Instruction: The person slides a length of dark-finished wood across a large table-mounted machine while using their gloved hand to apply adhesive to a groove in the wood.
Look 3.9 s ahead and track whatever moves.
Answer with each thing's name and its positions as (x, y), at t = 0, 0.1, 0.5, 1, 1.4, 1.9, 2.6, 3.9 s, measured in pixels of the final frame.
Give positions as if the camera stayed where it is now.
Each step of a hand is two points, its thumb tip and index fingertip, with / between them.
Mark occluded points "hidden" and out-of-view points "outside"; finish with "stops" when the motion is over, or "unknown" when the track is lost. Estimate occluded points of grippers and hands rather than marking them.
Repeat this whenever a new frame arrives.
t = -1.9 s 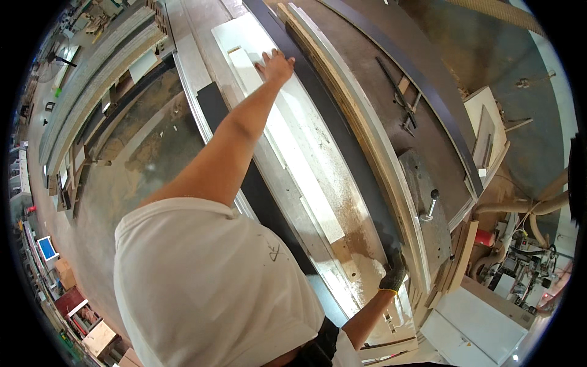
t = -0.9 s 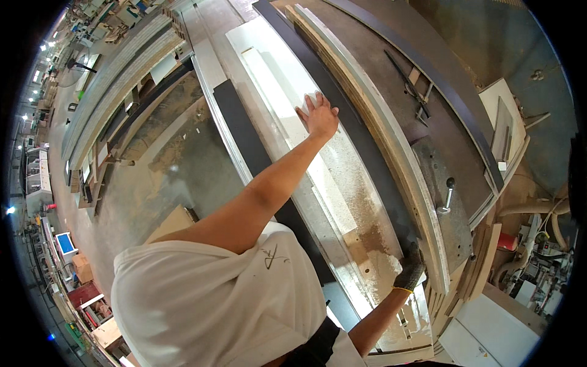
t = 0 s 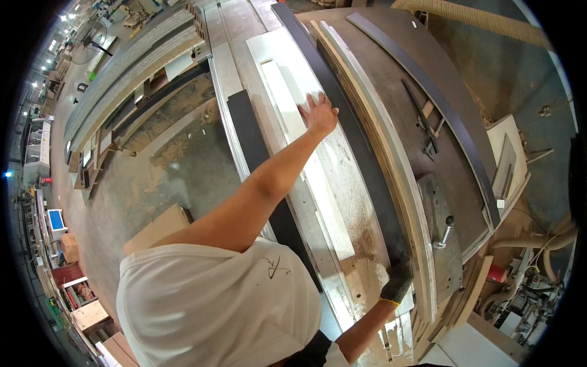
long dark-finished wood strip: (354, 131) (353, 130) (348, 117) (344, 112) (342, 104) (337, 97) (332, 86) (343, 92)
left hand: (335, 110)/(325, 97) (334, 108)/(324, 96) (328, 97)/(318, 85) (320, 85)/(311, 75) (319, 78)/(309, 68) (315, 72)/(308, 64) (317, 73)/(308, 64) (322, 61)/(325, 66)
right hand: (399, 262)/(400, 255) (398, 260)/(400, 253) (393, 245)/(396, 236) (387, 236)/(392, 226) (384, 228)/(389, 217) (379, 221)/(386, 211) (398, 207)/(396, 207) (416, 223)/(415, 222)

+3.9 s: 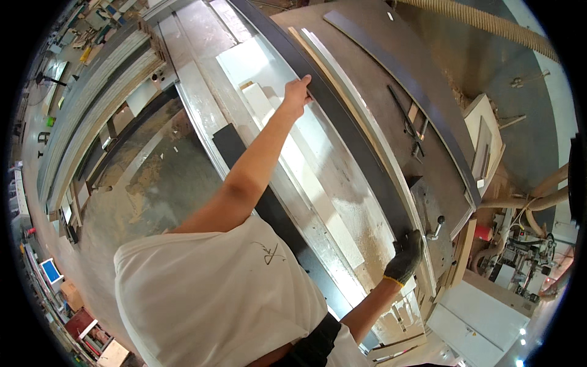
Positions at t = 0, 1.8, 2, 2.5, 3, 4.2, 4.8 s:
long dark-finished wood strip: (338, 115) (247, 174) (234, 156) (246, 160) (249, 164) (167, 189) (119, 160)
thin wood offcut sticks: hidden (228, 218) (212, 194) (223, 195) (227, 207) (337, 352) (308, 308)
left hand: (307, 76)/(310, 80) (222, 236)/(233, 233) (207, 205)/(222, 217) (225, 203)/(235, 212) (229, 207)/(238, 206) (95, 179)/(111, 159) (71, 187)/(88, 174)
right hand: (416, 233)/(414, 229) (229, 271)/(241, 275) (216, 261)/(228, 267) (215, 256)/(226, 254) (216, 276)/(224, 270) outside (336, 364)/(327, 352)

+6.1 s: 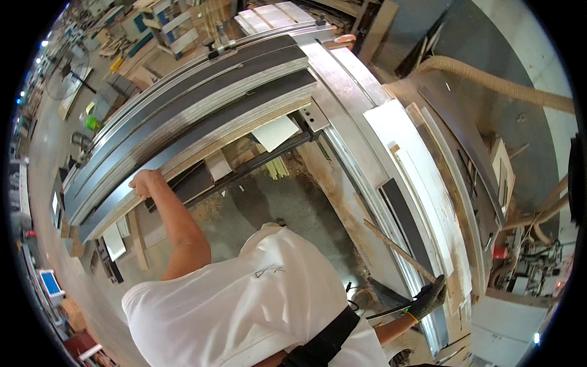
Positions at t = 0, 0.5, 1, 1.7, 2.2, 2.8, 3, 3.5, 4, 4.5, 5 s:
long dark-finished wood strip: (185, 141) (202, 117) hidden hidden hidden hidden hidden hidden hidden hidden hidden
thin wood offcut sticks: (408, 258) (391, 282) (393, 337) outside outside outside outside outside outside outside hidden
left hand: (134, 179)/(144, 186) (166, 167)/(165, 179) (358, 247)/(357, 229) (363, 280)/(357, 274) (392, 294)/(385, 288) (395, 306)/(388, 303) (399, 318)/(392, 316) (401, 325)/(394, 322) (404, 325)/(397, 321) (405, 323)/(399, 317) (398, 334)/(390, 330)
right hand: (444, 280)/(435, 287) (412, 293)/(408, 297) (398, 346)/(395, 350) outside outside outside outside outside outside outside (394, 360)/(389, 361)

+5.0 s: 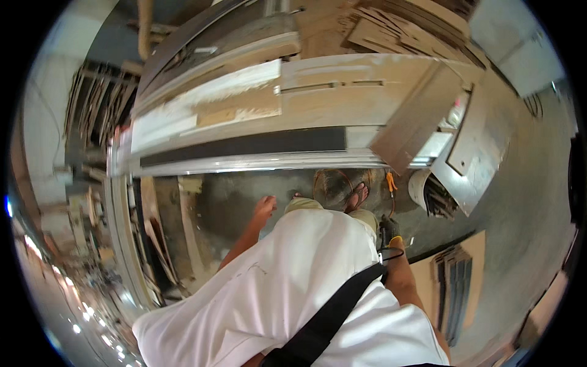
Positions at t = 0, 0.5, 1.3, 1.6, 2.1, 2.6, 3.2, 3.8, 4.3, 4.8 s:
long dark-finished wood strip: (240, 146) (240, 146) (227, 141) (226, 143) (221, 144) (231, 135) (233, 140) (231, 141) (236, 115) (225, 92)
left hand: (275, 196)/(275, 199) (252, 216)/(255, 214) (238, 214)/(240, 212) (228, 204)/(232, 203) (182, 169)/(191, 164) (172, 152)/(179, 143) (155, 141)/(156, 147) (154, 149)/(159, 137) (172, 126)/(185, 116) (165, 121)/(169, 122)
right hand: (385, 213)/(382, 219) (330, 197)/(333, 192) (262, 157)/(264, 143) (267, 157)/(264, 129) (259, 152)/(253, 126) (241, 132)/(234, 113) (224, 123)/(217, 111) (228, 122)/(223, 110) (239, 129)/(238, 99) (272, 87)/(266, 58)

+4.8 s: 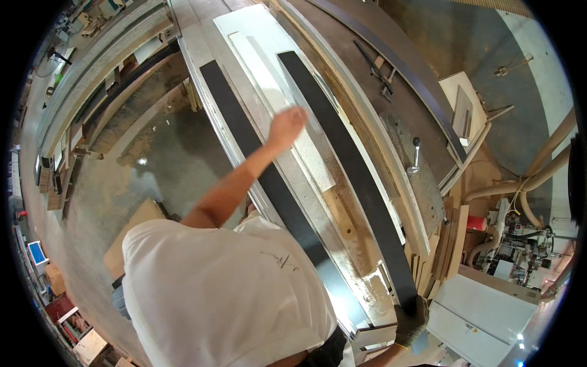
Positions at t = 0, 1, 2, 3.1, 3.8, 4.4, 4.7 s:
long dark-finished wood strip: (356, 170) (370, 148) (365, 149) (362, 151) stops
left hand: (308, 116)/(304, 116) (300, 65)/(300, 60) stops
right hand: (397, 309)/(418, 297) (427, 277)/(443, 264) (411, 269)/(426, 258) (407, 265)/(421, 256) (402, 266)/(418, 254) stops

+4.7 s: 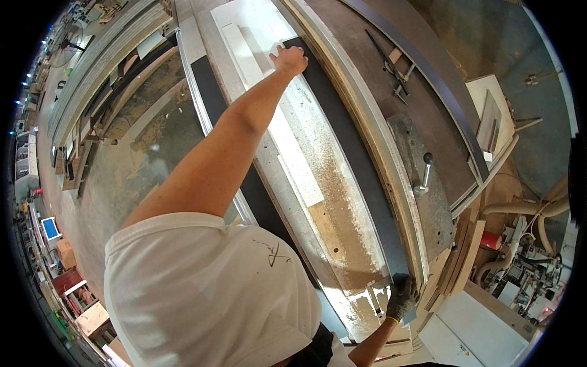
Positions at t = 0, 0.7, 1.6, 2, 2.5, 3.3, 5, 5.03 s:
long dark-finished wood strip: (360, 160) (357, 159) (359, 166) (358, 160) (351, 146) (336, 110) (344, 131) (344, 130)
left hand: (306, 59)/(301, 53) (306, 60)/(301, 55) (303, 59)/(300, 53) (303, 56)/(299, 51) (296, 44)/(292, 39) (278, 21)/(275, 18) (308, 81)/(295, 67) (307, 80)/(295, 67)
right hand: (392, 287)/(411, 278) (390, 283)/(406, 276) (403, 310)/(402, 310) (404, 307)/(405, 306) (404, 299)/(407, 300) (398, 279)/(400, 274) (400, 276)/(403, 271) (401, 276)/(404, 271)

